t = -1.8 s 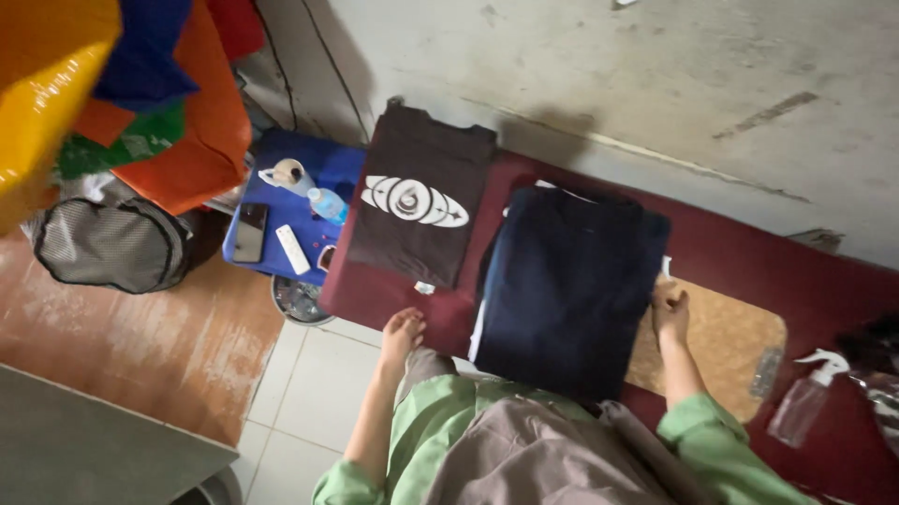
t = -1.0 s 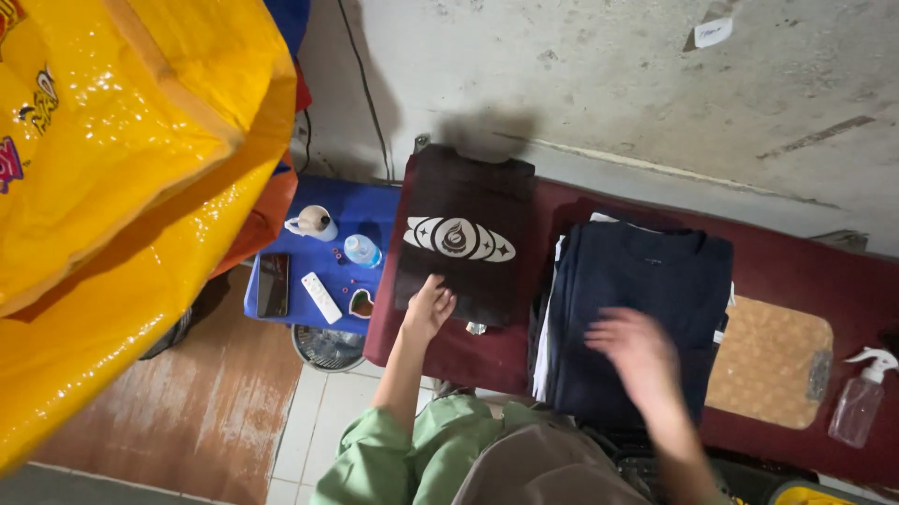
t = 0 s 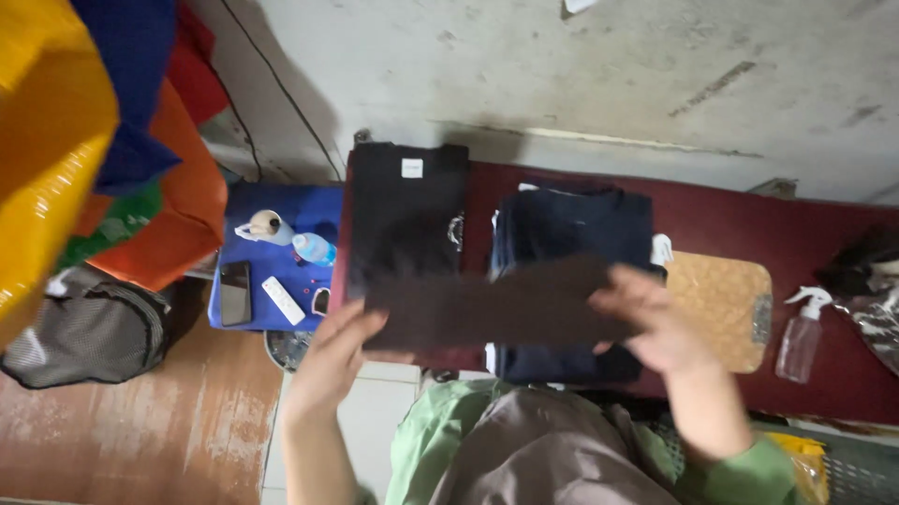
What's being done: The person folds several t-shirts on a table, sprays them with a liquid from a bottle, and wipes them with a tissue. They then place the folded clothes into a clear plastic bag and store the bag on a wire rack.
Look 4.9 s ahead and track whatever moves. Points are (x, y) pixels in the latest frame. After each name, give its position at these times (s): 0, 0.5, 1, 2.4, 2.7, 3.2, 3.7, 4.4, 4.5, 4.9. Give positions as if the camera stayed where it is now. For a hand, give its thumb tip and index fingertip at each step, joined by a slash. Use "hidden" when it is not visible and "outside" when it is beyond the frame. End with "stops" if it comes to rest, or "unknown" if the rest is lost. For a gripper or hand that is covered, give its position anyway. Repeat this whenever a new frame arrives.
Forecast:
brown t-shirt with white oval print: (489, 306) (585, 276) (584, 293) (583, 296) (609, 279) stops
left hand: (372, 320)/(388, 302) (503, 362)/(516, 349) (513, 382)/(511, 384) (504, 218)/(502, 222) (525, 237)/(520, 229) (576, 247)/(549, 210) (593, 307)/(566, 272) (513, 386)/(510, 384) (508, 379)/(508, 380) (498, 375)/(492, 379)
right hand: (607, 334)/(596, 298) (655, 359)/(649, 350) (657, 360)/(656, 360) (633, 206)/(636, 223) (653, 240)/(667, 228) (593, 244)/(623, 214) (664, 320)/(661, 311) (644, 382)/(644, 385) (650, 379)/(649, 383) (645, 368)/(643, 369)

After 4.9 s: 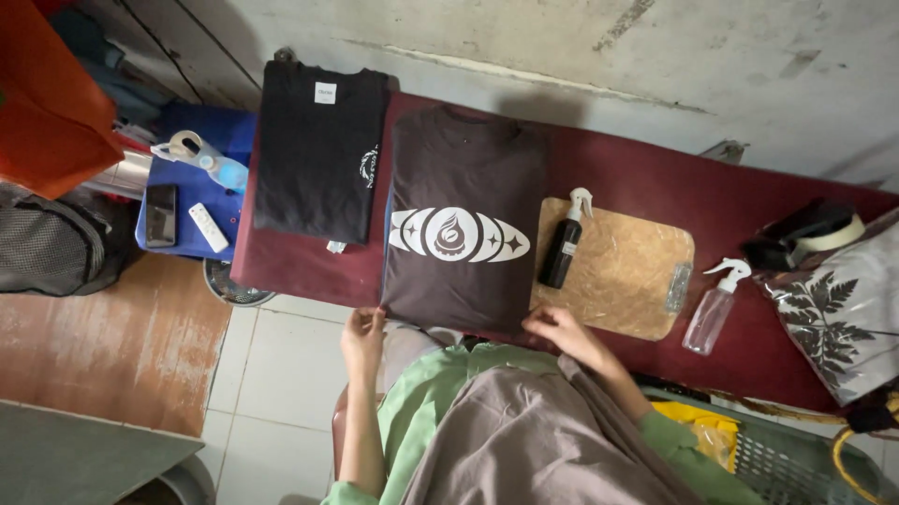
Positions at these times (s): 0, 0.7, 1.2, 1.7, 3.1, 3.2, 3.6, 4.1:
brown t-shirt with white oval print: (461, 227) (461, 227) (461, 227) (461, 227) (461, 227) (461, 227) (461, 196) (456, 226)
black spray bottle with white trigger: (563, 244) (569, 233) (574, 242) (536, 252) (546, 197) (565, 211) (576, 281) (548, 215)
left hand: (381, 310)/(378, 314) (501, 299)/(444, 241) (502, 295)/(443, 238) (434, 301)/(384, 271) (394, 236)/(389, 220) (399, 206)/(393, 190) (416, 100)/(407, 90) (457, 251)/(465, 239)
right hand: (532, 315)/(531, 316) (568, 218)/(599, 189) (562, 195)/(556, 198) (522, 204)/(512, 218) (541, 137)/(527, 160) (566, 150)/(551, 171) (576, 225)/(563, 255) (509, 164)/(513, 192)

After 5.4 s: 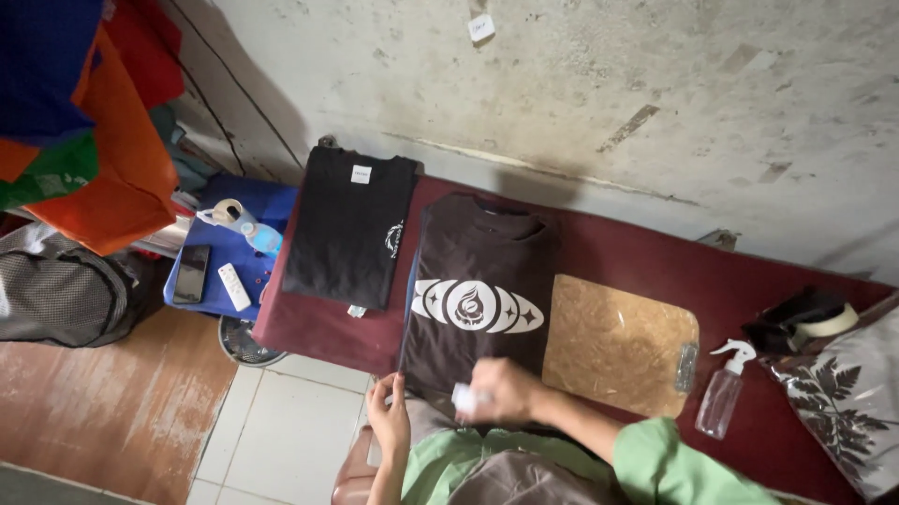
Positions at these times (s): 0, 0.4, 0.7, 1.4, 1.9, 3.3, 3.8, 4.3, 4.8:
black t-shirt with white neck label: (348, 229) (348, 229) (348, 229) (348, 229) (358, 224) (478, 300) stops
black spray bottle with white trigger: (475, 404) (565, 303) (575, 340) hidden hidden (555, 317) stops
left hand: (399, 377)/(400, 378) (407, 369)/(399, 357) (405, 343)/(404, 332) (332, 316)/(334, 313) (340, 273)/(343, 278) (418, 366)/(422, 363) (417, 355)/(404, 349) (452, 297)/(432, 261) (449, 302)/(430, 265)
right hand: (463, 416)/(482, 401) (545, 255)/(536, 257) (580, 280)/(574, 291) (566, 232)/(576, 246) (475, 288)/(472, 278) (528, 374)/(527, 363) (527, 370)/(535, 365) (505, 316)/(531, 290) (505, 319)/(533, 292)

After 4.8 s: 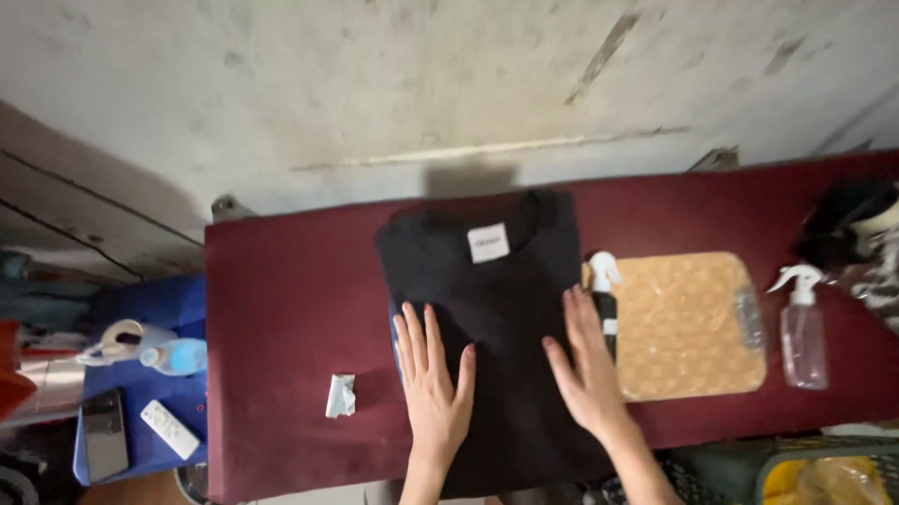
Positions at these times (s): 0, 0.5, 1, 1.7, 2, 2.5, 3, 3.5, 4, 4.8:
black spray bottle with white trigger: (605, 311) (605, 311) (605, 311) (605, 311) (605, 311) (605, 311) (605, 311) (605, 311) (605, 311) (657, 294)
yellow plastic bag: (822, 483) (822, 483) (822, 483) (822, 483) (822, 483) (822, 483) outside outside outside outside
clear plastic bag: (836, 487) (836, 487) (836, 487) (836, 487) (836, 487) (836, 487) (836, 487) outside outside outside
green plastic laundry basket: (836, 474) (836, 474) (836, 474) (836, 474) (836, 474) outside outside stops
left hand: (469, 348)/(425, 307) (441, 389)/(409, 357) (427, 428)/(428, 438) (487, 483)/(486, 486) outside/(503, 503) outside (605, 469)/(570, 402) (601, 461)/(567, 397) (589, 453)/(573, 399) (482, 447)/(464, 425)
right hand: (549, 341)/(571, 293) (560, 321)/(579, 276) (563, 296)/(580, 255) (618, 392)/(635, 350) (623, 468)/(638, 432) outside outside outside outside (629, 286)/(688, 258)

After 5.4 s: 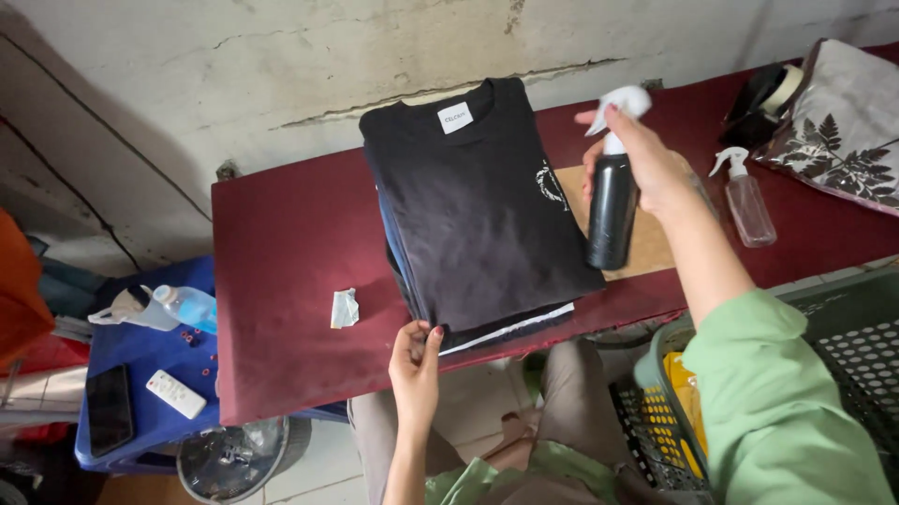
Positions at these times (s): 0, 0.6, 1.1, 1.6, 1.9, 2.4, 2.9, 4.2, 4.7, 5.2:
black spray bottle with white trigger: (612, 189) (555, 187) (548, 263) (545, 374) (575, 388) (583, 323) (528, 139) (561, 315) (599, 229) (609, 233)
small crumpled pale paper: (344, 307) (344, 307) (344, 307) (344, 307) (344, 307) (344, 307) (344, 307) (491, 236) (449, 196) (432, 233)
left hand: (436, 332)/(430, 328) (437, 329)/(432, 328) (434, 333)/(426, 328) (429, 336)/(425, 332) (429, 333)/(424, 329) (431, 336)/(426, 333) (360, 322)/(326, 305) (477, 208)/(468, 186) (416, 184)/(416, 162) (405, 140)/(399, 134)
right hand: (611, 108)/(577, 121) (563, 88)/(539, 152) (565, 184)/(531, 210) (534, 343)/(523, 310) (586, 339)/(569, 321) (566, 265)/(554, 270) (505, 54)/(496, 78) (526, 252)/(508, 281) (620, 153)/(583, 184) (639, 183)/(601, 200)

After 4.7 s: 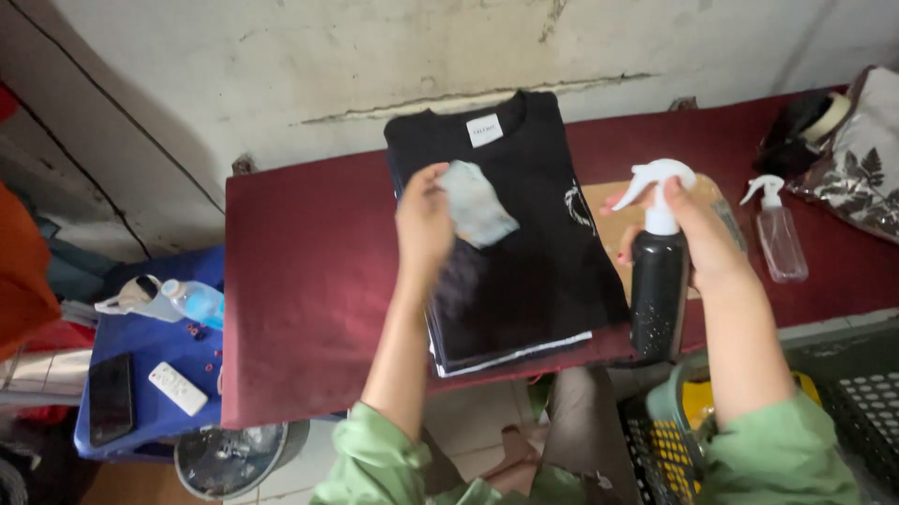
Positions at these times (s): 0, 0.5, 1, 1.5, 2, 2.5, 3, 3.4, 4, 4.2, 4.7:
black t-shirt with white neck label: (506, 231) (513, 222) (516, 228) (507, 230) (514, 237) (508, 214) (511, 211) (507, 146) (505, 149) (514, 164) (500, 225)
black spray bottle with white trigger: (659, 274) (672, 288) (583, 212) (645, 160) (625, 199) (678, 292) (672, 366) (602, 319) (549, 355) (581, 342) (630, 305)
small crumpled pale paper: (476, 205) (455, 243) (433, 285) (432, 283) (451, 301) (468, 317) (460, 213) (452, 105) (453, 107) (461, 125) hidden
left hand: (442, 190)/(444, 167) (436, 145)/(430, 138) (495, 275)/(513, 247) (496, 272)/(511, 247) (457, 155)/(450, 148) (535, 331)/(549, 310) (544, 282)/(536, 288) (485, 120)/(479, 110) (485, 122)/(479, 112) (495, 142)/(488, 130) (588, 425)/(572, 403)
right hand: (671, 179)/(624, 206) (687, 211)/(639, 223) (528, 137)/(522, 167) (622, 72)/(602, 102) (625, 109)/(599, 140) (745, 225)/(686, 223) (746, 305)/(677, 288) (665, 258)/(617, 262) (521, 304)/(520, 297) (568, 289)/(562, 279) (569, 274)/(564, 271)

